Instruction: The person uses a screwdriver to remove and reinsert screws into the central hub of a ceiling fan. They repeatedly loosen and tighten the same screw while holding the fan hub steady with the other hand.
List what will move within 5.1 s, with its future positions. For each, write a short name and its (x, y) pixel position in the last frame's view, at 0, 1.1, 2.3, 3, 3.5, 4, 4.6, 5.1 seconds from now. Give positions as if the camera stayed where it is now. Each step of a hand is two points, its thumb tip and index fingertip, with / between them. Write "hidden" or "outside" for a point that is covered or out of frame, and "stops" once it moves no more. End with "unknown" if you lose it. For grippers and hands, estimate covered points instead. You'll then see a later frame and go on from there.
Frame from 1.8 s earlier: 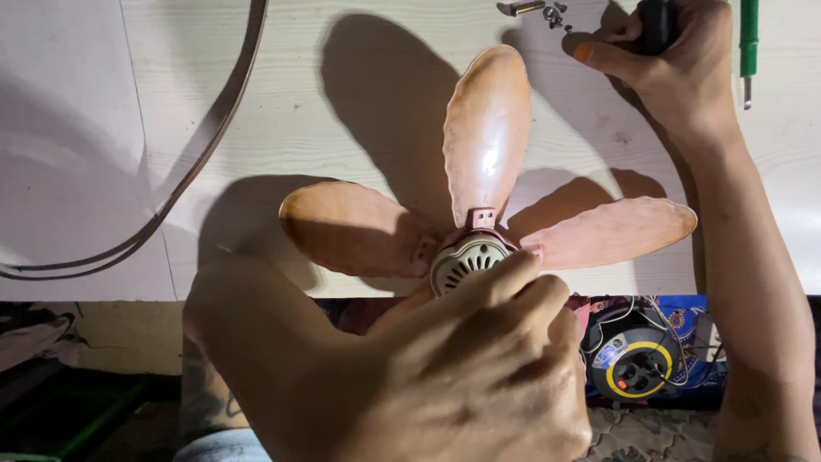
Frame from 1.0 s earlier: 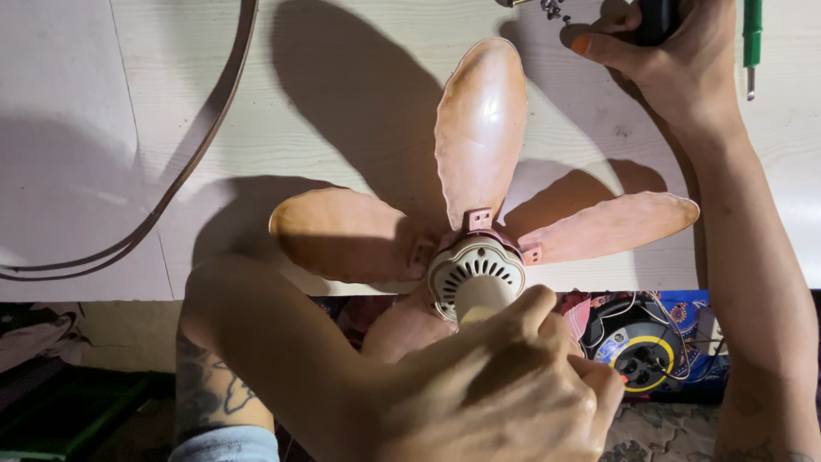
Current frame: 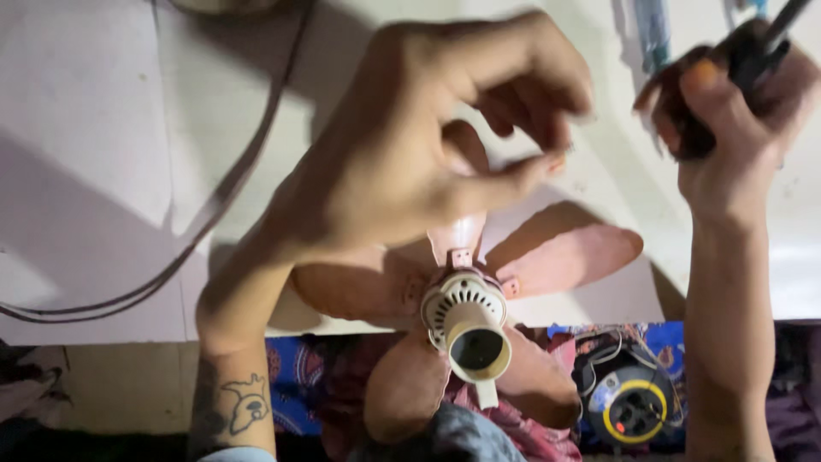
black-handled screwdriver: (750, 54) (606, 133) (605, 128) (587, 42) (587, 51) (569, 63) stops
small ceiling fan with pink blades: (463, 305) (463, 305) (463, 305) (469, 302) (471, 301) (474, 284) (468, 280) (475, 276)
small metal screw: hidden (558, 23) outside hidden hidden hidden hidden hidden
left hand: (564, 153)/(576, 105) (524, 43)/outside (528, 25)/outside (491, 329)/(535, 329) (465, 343)/(487, 319) (465, 331)/(479, 315) (472, 358)/(470, 342) (483, 355)/(514, 322)
right hand: (687, 73)/(703, 97) (589, 143)/(582, 161) (577, 132)/(590, 130) (563, 35)/(588, 71) (561, 43)/(588, 80) (544, 59)/(571, 90) (544, 67)/(571, 94) (542, 62)/(571, 84)

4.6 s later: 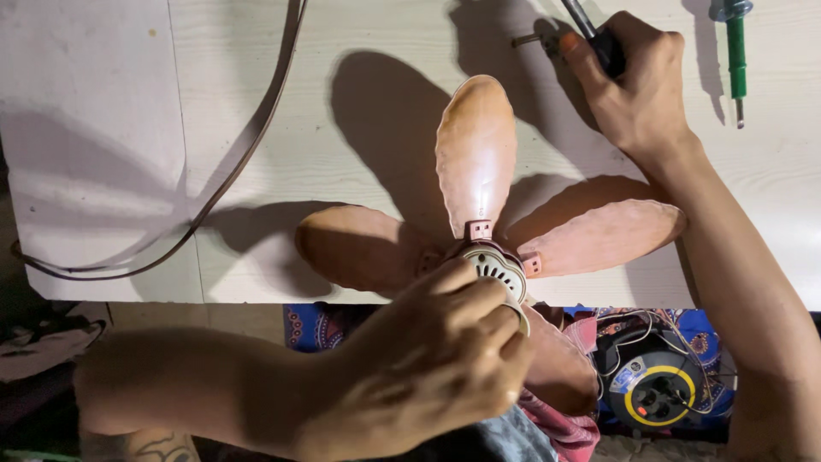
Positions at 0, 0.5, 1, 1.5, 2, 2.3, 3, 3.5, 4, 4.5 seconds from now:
left hand: (483, 359)/(481, 343) (494, 356)/(529, 324) (489, 340)/(548, 300) (511, 342)/(558, 297) (484, 346)/(526, 295) (482, 335)/(548, 275) (490, 347)/(548, 295) (494, 359)/(522, 324) (515, 379)/(564, 305) (530, 373)/(575, 308)
right hand: (575, 45)/(605, 75) (574, 40)/(605, 63) (570, 40)/(592, 56) (566, 39)/(582, 48) (565, 39)/(580, 46) (568, 39)/(579, 49) (569, 41)/(584, 52) (569, 48)/(598, 67) (566, 44)/(600, 62) (576, 36)/(615, 63)

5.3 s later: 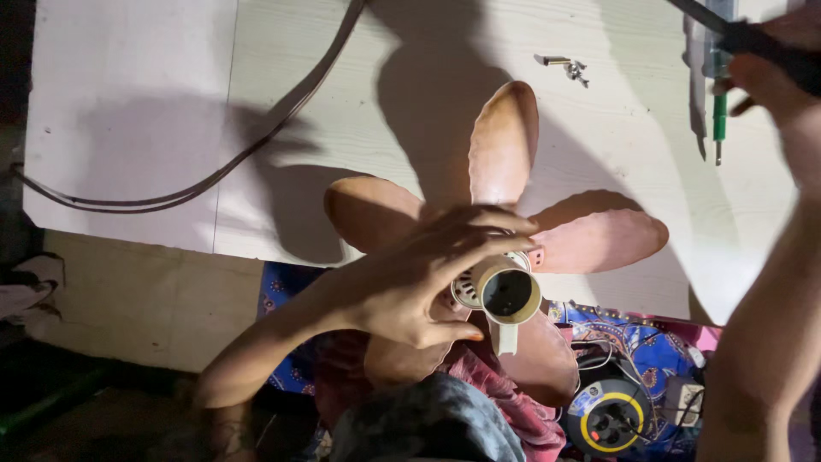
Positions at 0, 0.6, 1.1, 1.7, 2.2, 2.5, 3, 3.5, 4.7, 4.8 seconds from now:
black-handled screwdriver: (763, 45) (687, 365) (677, 348) (682, 349) (664, 345) (664, 335) (649, 351) (651, 315) (665, 339) (667, 343)
small ceiling fan with pink blades: (485, 267) (496, 264) (496, 262) (497, 262) stops
left hand: (480, 333)/(530, 246) (500, 331)/(547, 274) (503, 326)/(550, 266) (502, 322)/(552, 268) stops
right hand: (728, 64)/(722, 53) (698, 364)/(688, 337) (690, 388)/(681, 356) (697, 384)/(690, 365) (707, 371)/(701, 347) (691, 363)/(689, 339) (692, 349)/(690, 321) (714, 357)/(729, 323) (727, 423)/(658, 346) (736, 433)/(662, 356)

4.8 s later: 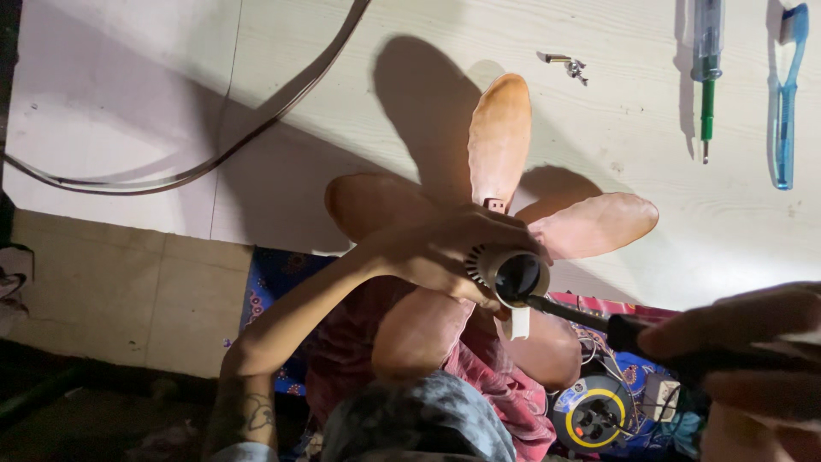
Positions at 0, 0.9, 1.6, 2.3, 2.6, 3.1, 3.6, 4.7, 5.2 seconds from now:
black-handled screwdriver: (654, 341) (651, 343) (656, 354) (648, 350) (648, 361) (644, 356) (635, 364) (637, 369) (624, 376)
right hand: (719, 426)/(651, 353) (720, 440)/(659, 372) (720, 446)/(658, 380) (718, 446)/(662, 386) (719, 451)/(665, 394) (712, 447)/(666, 394) (707, 442)/(663, 394) (710, 434)/(675, 393) (714, 451)/(686, 412)

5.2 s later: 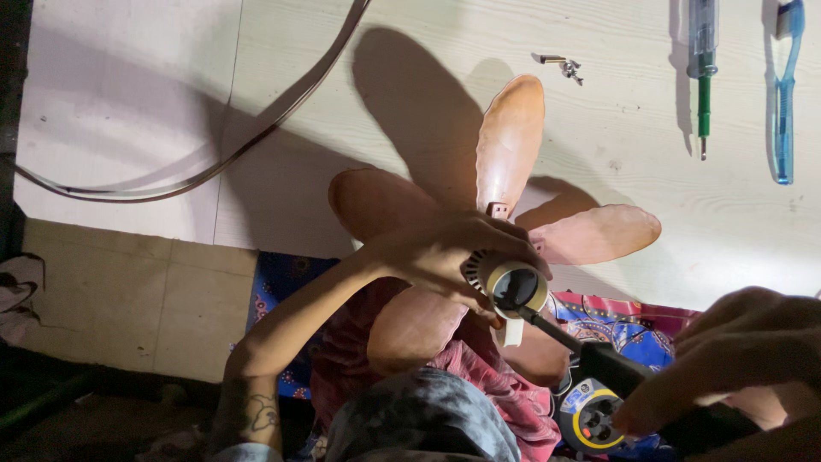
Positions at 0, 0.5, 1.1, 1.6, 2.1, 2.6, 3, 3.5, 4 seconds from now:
black-handled screwdriver: (629, 377) (629, 374) (631, 353) (632, 324) (630, 349) (647, 355) (643, 370) (640, 360) (634, 359)
right hand: (721, 454)/(692, 415) (722, 440)/(696, 406) (704, 444)/(682, 419) (717, 420)/(655, 368) (739, 441)/(706, 414) (703, 448)/(677, 407) (700, 452)/(682, 409) (737, 444)/(699, 420) (675, 433)/(652, 405)

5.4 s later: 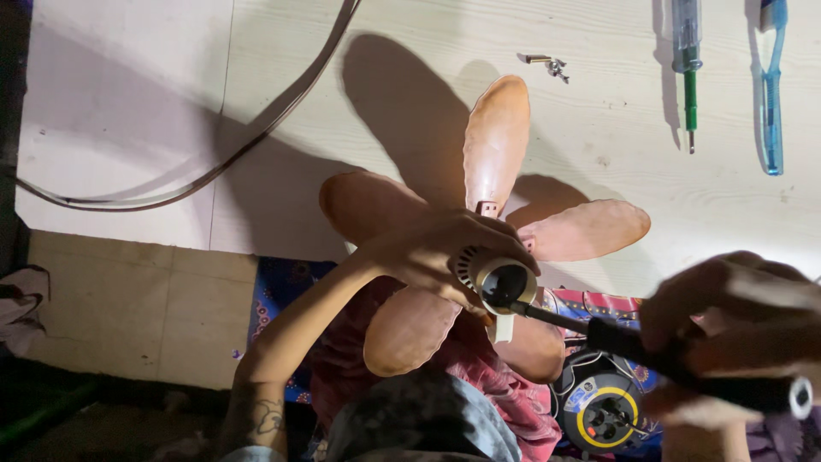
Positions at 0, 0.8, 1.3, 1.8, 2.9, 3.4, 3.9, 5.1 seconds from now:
black-handled screwdriver: (638, 346) (622, 362) (626, 359) (629, 317) (616, 332) (607, 349) (622, 328) (618, 359)
right hand: (671, 416)/(669, 374) (717, 392)/(684, 377) (709, 442)/(652, 373) (671, 375)/(642, 272) (663, 402)/(638, 362) (695, 428)/(648, 362) (657, 384)/(640, 348) (667, 431)/(619, 376)

